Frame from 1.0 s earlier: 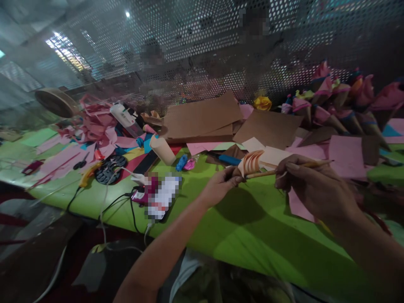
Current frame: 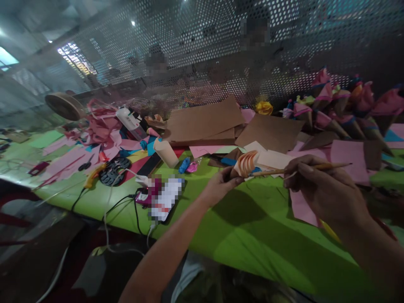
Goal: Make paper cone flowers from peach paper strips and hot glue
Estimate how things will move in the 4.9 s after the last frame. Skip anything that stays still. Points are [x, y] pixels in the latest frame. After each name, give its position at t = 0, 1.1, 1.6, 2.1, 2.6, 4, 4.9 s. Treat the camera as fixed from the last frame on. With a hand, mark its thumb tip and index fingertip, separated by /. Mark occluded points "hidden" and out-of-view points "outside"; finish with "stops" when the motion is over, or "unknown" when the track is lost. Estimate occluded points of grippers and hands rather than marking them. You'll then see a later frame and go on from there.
brown paper cone with peach swirl top: [244, 167] [243, 169] [245, 171] [245, 170] [244, 170] [235, 164] [233, 165]
yellow pencil: [298, 169] [272, 182] [270, 182] [274, 183] [282, 177] [266, 180] [266, 184]
left hand: [247, 179]/[244, 172] [251, 186]/[244, 171] [252, 187]/[246, 170] [252, 188]/[247, 171] [253, 185]/[247, 172] [248, 177]/[240, 171] [246, 178]/[239, 171]
right hand: [292, 166]/[290, 170] [257, 182]/[249, 182] [256, 184]/[248, 182] [259, 183]/[250, 181] [263, 178]/[256, 175] [274, 177]/[259, 175] [264, 178]/[256, 177]

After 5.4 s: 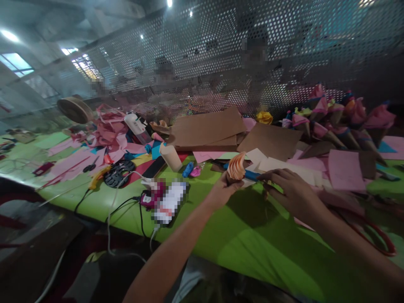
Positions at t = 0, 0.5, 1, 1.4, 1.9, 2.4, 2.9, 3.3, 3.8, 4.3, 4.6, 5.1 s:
brown paper cone with peach swirl top: [235, 170] [243, 169] [243, 170] [252, 170] [257, 172] [257, 173] [257, 173] [252, 171] stops
left hand: [249, 183]/[241, 175] [235, 173]/[244, 182] [239, 175]/[244, 180] [249, 182]/[248, 174] [251, 185]/[250, 170] [250, 186]/[251, 170] [250, 186]/[251, 170] [249, 184]/[248, 172] stops
right hand: [266, 184]/[257, 182] [267, 183]/[258, 181] [265, 184]/[258, 182] [262, 184]/[257, 183] [259, 182]/[257, 183] [256, 185]/[253, 183] [255, 187]/[254, 186] [261, 183]/[257, 178] [258, 186]/[253, 180] [259, 184]/[255, 177] stops

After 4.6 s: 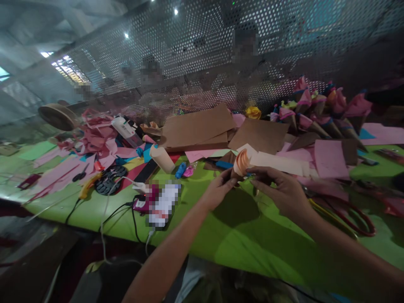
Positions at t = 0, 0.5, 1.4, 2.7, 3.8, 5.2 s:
brown paper cone with peach swirl top: [240, 167] [240, 167] [243, 171] [237, 165] [236, 193] [236, 193]
left hand: [240, 179]/[239, 169] [239, 179]/[239, 170] [235, 178]/[240, 175] [238, 182]/[234, 171] [227, 200]/[225, 185] [261, 184]/[250, 182]
right hand: [248, 179]/[245, 174] [249, 178]/[247, 172] [245, 184]/[245, 167] [247, 178]/[247, 171] [259, 166]/[261, 168] [252, 181]/[264, 181]

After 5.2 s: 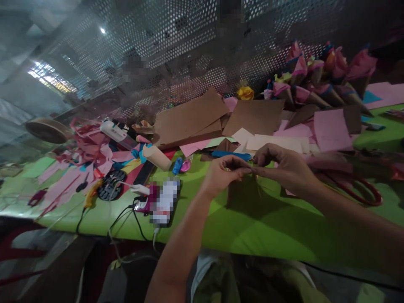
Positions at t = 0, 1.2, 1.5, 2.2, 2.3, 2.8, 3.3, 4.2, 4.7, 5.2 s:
left hand: [257, 170]/[247, 169] [257, 165]/[246, 165] [248, 160]/[251, 155] [244, 157]/[242, 158] [244, 156]/[242, 159] [244, 161]/[238, 160] [242, 162]/[235, 161] [239, 157]/[234, 157] stops
right hand: [247, 168]/[261, 166] [247, 165]/[258, 164] [249, 164]/[259, 162] [247, 167]/[239, 159] [248, 167]/[239, 159] [249, 168]/[237, 163] [251, 169]/[237, 164] [249, 170]/[233, 159] [251, 169]/[235, 157] [251, 170]/[233, 155]

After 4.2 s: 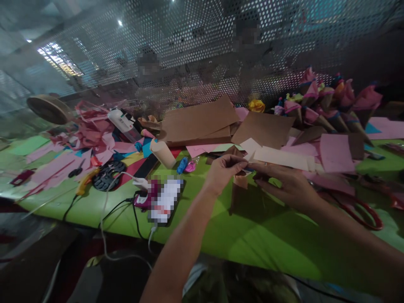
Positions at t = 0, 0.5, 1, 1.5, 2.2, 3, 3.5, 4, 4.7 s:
brown paper cone with peach swirl top: [239, 186] [239, 186] [239, 186] [239, 186] [239, 186] [221, 170] [225, 170] [225, 169] [235, 182]
left hand: [252, 164]/[244, 164] [251, 162]/[242, 162] [250, 162]/[241, 163] [231, 152]/[228, 156] [208, 170]/[206, 174] [233, 187]/[227, 181] [237, 185]/[224, 180] [235, 185]/[222, 184] [240, 193]/[225, 196]
right hand: [257, 178]/[243, 166] [258, 178]/[244, 164] [258, 179]/[243, 162] [263, 169]/[260, 165] [265, 168]/[260, 162] [265, 169]/[256, 163] [263, 170]/[254, 165] stops

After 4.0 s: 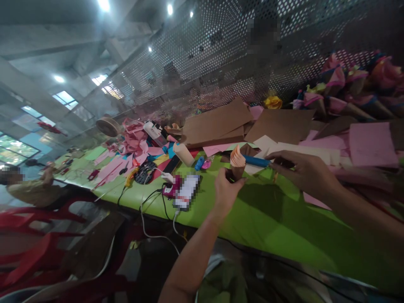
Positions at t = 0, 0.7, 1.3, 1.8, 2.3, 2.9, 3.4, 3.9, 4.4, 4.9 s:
brown paper cone with peach swirl top: [237, 164] [248, 177] [250, 181] [250, 181] [250, 181] [250, 181] [250, 181] [249, 169] [244, 176] hidden
yellow pencil: [276, 176] [276, 177] [275, 178] [271, 179] [274, 175] [272, 178] [270, 172] [268, 166] hidden hidden
small clear bag of pink clay: [207, 163] [207, 163] [208, 163] [237, 150] [267, 156] [256, 154] [189, 145] [194, 145] [208, 143] [261, 160]
left hand: [247, 178]/[234, 178] [251, 185]/[237, 188] [208, 167]/[209, 165] [234, 153]/[230, 153] [262, 161]/[261, 163] [258, 161]/[256, 161] [192, 147]/[193, 149] [195, 145]/[199, 149] [213, 145]/[216, 147] [257, 168]/[260, 173]
right hand: [272, 164]/[265, 161] [271, 165]/[266, 162] [272, 165]/[266, 162] [264, 165]/[261, 159] [264, 163]/[272, 169] [265, 166]/[265, 160] [260, 185]/[249, 183] [262, 183]/[266, 182] [262, 179]/[262, 178] [257, 170]/[266, 172]

